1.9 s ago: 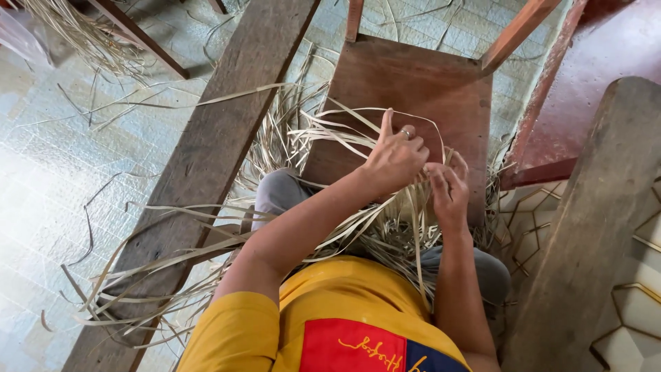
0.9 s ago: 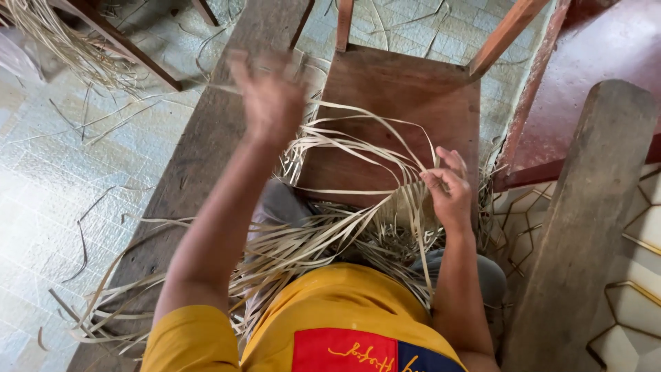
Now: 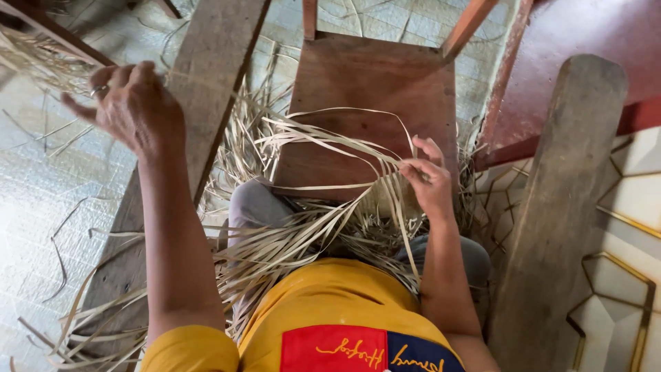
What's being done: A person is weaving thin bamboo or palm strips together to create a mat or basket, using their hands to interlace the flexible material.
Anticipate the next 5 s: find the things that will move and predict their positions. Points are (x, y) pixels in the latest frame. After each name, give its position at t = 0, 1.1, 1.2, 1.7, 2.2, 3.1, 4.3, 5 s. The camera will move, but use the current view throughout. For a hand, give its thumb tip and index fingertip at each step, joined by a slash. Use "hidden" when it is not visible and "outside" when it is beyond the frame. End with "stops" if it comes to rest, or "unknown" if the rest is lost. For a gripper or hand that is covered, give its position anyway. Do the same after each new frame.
partly woven palm-strip piece: (393, 194) (407, 201) (412, 200) (397, 195) (355, 209) (385, 210) (388, 206) (392, 210)
left hand: (165, 81)/(172, 58) (391, 193)/(395, 189) (387, 192)/(391, 189) (268, 177)/(277, 171) (307, 185)/(302, 175) (147, 167)/(159, 125) (355, 200)/(352, 196) (360, 202)/(352, 198)
right hand: (402, 165)/(405, 158) (411, 174)/(417, 176) (415, 171)/(420, 175) (417, 169)/(423, 170) (310, 177)/(298, 153) (406, 171)/(406, 156) (405, 178)/(412, 181) (405, 183)/(410, 191)

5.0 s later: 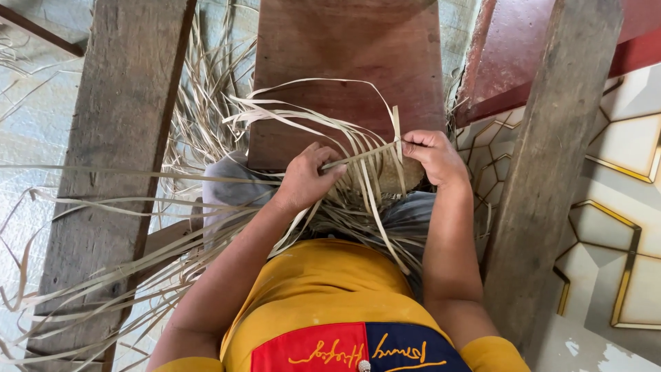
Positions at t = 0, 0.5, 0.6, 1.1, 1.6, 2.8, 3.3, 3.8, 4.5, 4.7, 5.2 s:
left hand: (345, 167)/(337, 164) (349, 167)/(348, 165) (352, 167)/(352, 165) (355, 166)/(358, 162) (353, 167)/(351, 167) (354, 174)/(356, 173) (346, 168)/(348, 169) (348, 166)/(348, 166) (347, 162)/(345, 167) (351, 166)/(347, 167) (352, 168)/(354, 170)
right hand: (393, 143)/(398, 151) (392, 143)/(402, 154) (394, 146)/(401, 155) (400, 148)/(401, 156) (399, 151)/(400, 158) (389, 154)/(397, 164) (399, 158)/(402, 156) (394, 154)/(398, 154) (395, 149)/(395, 150) (397, 150)/(398, 150) (400, 157)/(399, 157)

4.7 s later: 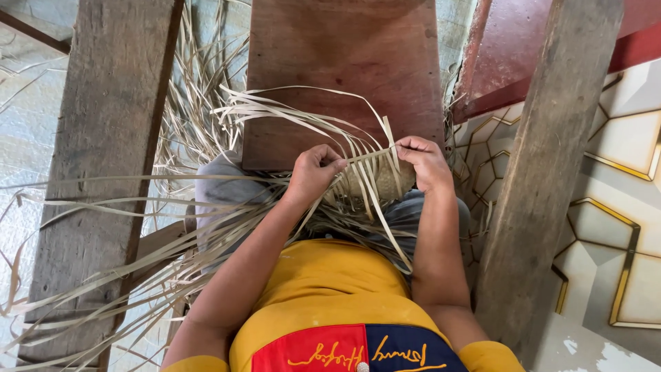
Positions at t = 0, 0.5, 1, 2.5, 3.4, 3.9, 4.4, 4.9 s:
partly woven palm-strip piece: (375, 177) (376, 184) (375, 177) (370, 180) (379, 163) (381, 162) (376, 172) (372, 171)
left hand: (346, 165)/(342, 166) (348, 167)/(349, 168) (346, 165)/(344, 167) (354, 165)/(355, 160) (353, 164)/(358, 157) (357, 160)/(358, 158) (354, 154)/(356, 147) (362, 161)/(360, 159)
right hand: (394, 147)/(395, 147) (397, 155)/(395, 155) (395, 154)/(398, 144) (353, 159)/(354, 155) (371, 176)/(374, 181) (362, 175)/(368, 180) (363, 155)/(361, 154) (364, 155)/(365, 153)

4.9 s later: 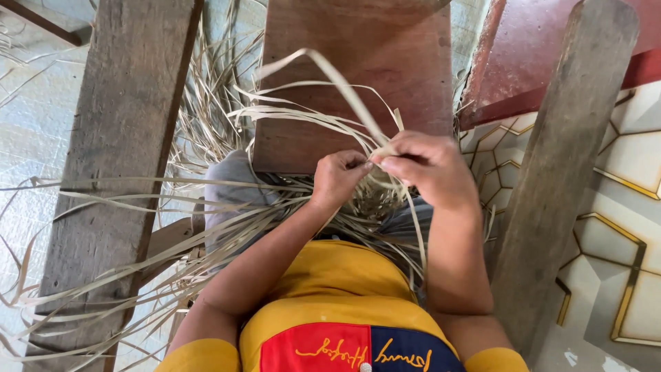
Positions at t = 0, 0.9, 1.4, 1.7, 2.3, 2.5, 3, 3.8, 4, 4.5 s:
partly woven palm-strip piece: (382, 180) (376, 178) (384, 167) (384, 166) (381, 180) (387, 181) (383, 171) (385, 184) (391, 178) (378, 171)
right hand: (378, 166)/(379, 164) (380, 186)/(388, 185) (381, 179)/(380, 178) (382, 172)/(381, 178) (377, 166)/(376, 161) (371, 161)/(374, 158) (377, 186)/(383, 179) (374, 163)/(379, 170) (379, 156)/(391, 153) (382, 171)/(387, 160)

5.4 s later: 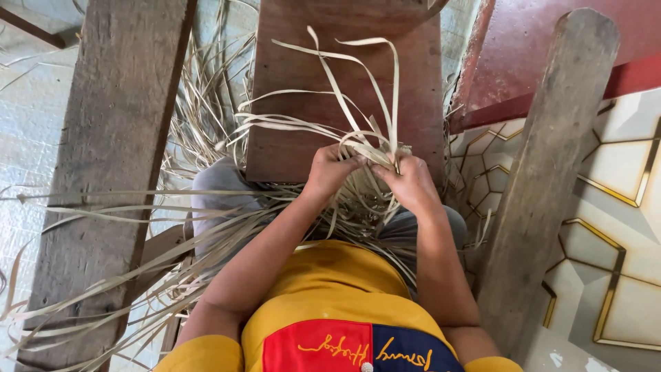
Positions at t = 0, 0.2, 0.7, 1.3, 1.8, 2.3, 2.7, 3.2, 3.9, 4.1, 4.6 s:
partly woven palm-strip piece: (369, 180) (378, 181) (381, 177) (380, 179) (373, 183) (373, 185) (381, 184) (379, 180) (379, 183) (371, 185) (373, 183)
left hand: (365, 159)/(364, 156) (366, 167)/(362, 159) (369, 160)/(366, 164) (367, 156)/(368, 156) (367, 162)/(366, 159) (370, 161)/(369, 156) (371, 168)/(366, 158) (377, 159)/(376, 155) (377, 167)/(373, 160) (369, 163)/(368, 162) (371, 162)/(372, 154)
right hand: (372, 170)/(383, 172) (371, 157)/(371, 165) (365, 152)/(378, 149) (382, 166)/(397, 152) (374, 165)/(389, 166) (377, 169)/(380, 164) (369, 166)/(379, 167) (391, 162)/(399, 160) (381, 172)/(389, 169) (383, 179)/(391, 163) (384, 166)/(392, 153)

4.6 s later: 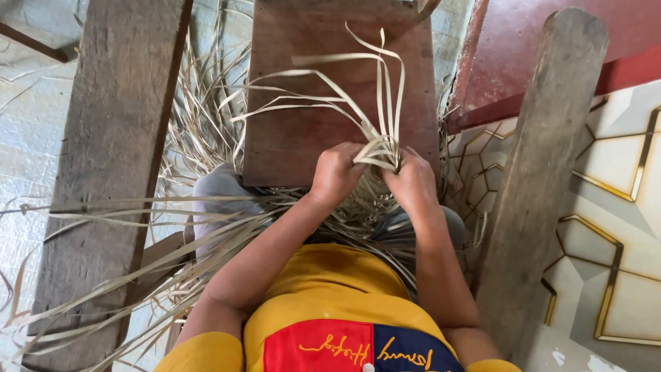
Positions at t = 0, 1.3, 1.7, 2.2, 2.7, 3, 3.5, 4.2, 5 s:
partly woven palm-strip piece: (369, 186) (372, 188) (373, 168) (368, 167) (377, 169) (377, 175) (374, 187) stops
left hand: (366, 165)/(367, 157) (364, 158)/(353, 155) (355, 142)/(356, 139) (304, 85)/(305, 76) (298, 163)/(299, 157) (332, 180)/(339, 174) (348, 195)/(338, 172) (369, 167)/(359, 160) (369, 161)/(361, 158)
right hand: (378, 168)/(386, 156) (358, 161)/(368, 163) (435, 162)/(482, 124) (374, 213)/(381, 220) (419, 139)/(413, 132) (381, 150)/(382, 146) (383, 160)/(384, 159) (381, 164)/(382, 162) (383, 204)/(380, 206)

